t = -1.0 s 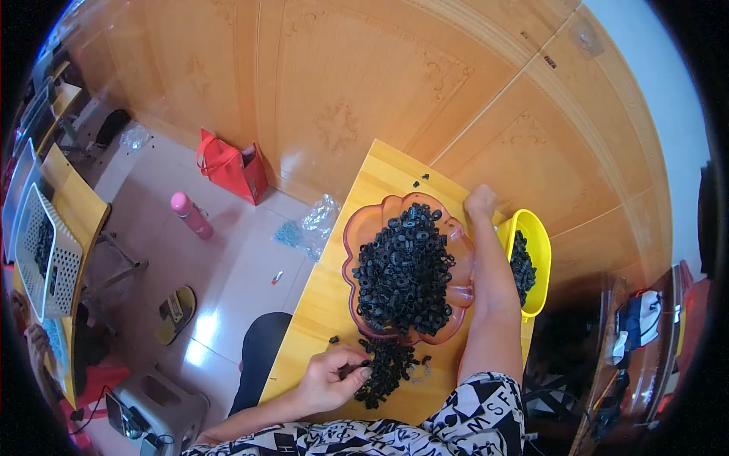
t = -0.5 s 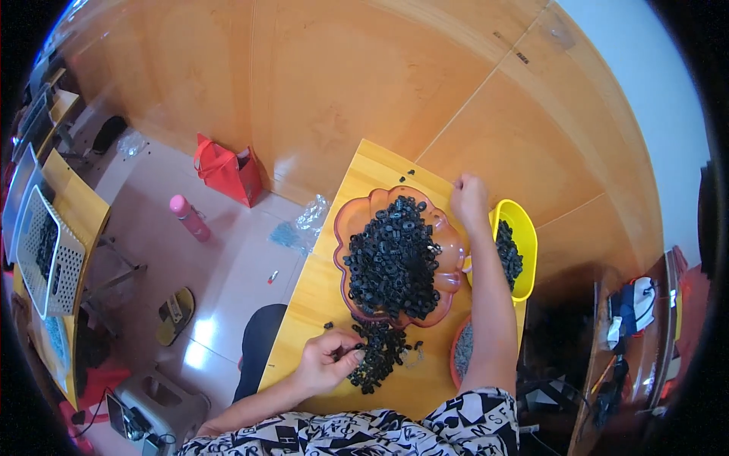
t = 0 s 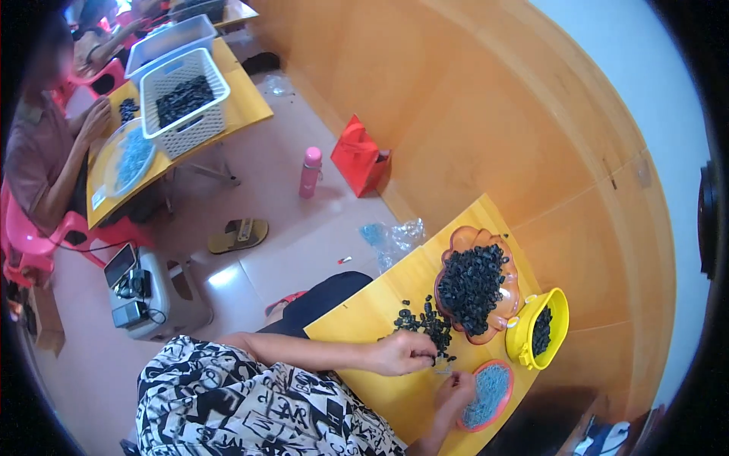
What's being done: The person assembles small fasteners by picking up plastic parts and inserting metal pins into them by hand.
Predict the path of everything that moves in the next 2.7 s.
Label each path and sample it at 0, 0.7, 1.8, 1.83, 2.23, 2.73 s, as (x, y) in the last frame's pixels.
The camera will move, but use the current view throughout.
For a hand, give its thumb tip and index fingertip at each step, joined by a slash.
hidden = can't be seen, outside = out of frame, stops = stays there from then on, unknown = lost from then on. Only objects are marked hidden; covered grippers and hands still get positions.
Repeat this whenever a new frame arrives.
small black plastic part: (413, 352) (399, 378) (395, 374) stops
left hand: (430, 365)/(433, 360) (396, 383)/(405, 379) (390, 379)/(398, 375) (390, 378)/(398, 374) (392, 368)/(402, 365) (392, 371)/(401, 369)
right hand: (457, 381)/(458, 378) (447, 383)/(453, 380) (424, 397)/(431, 391) (431, 398)/(438, 392) (428, 376)/(432, 369) (426, 373)/(431, 366)

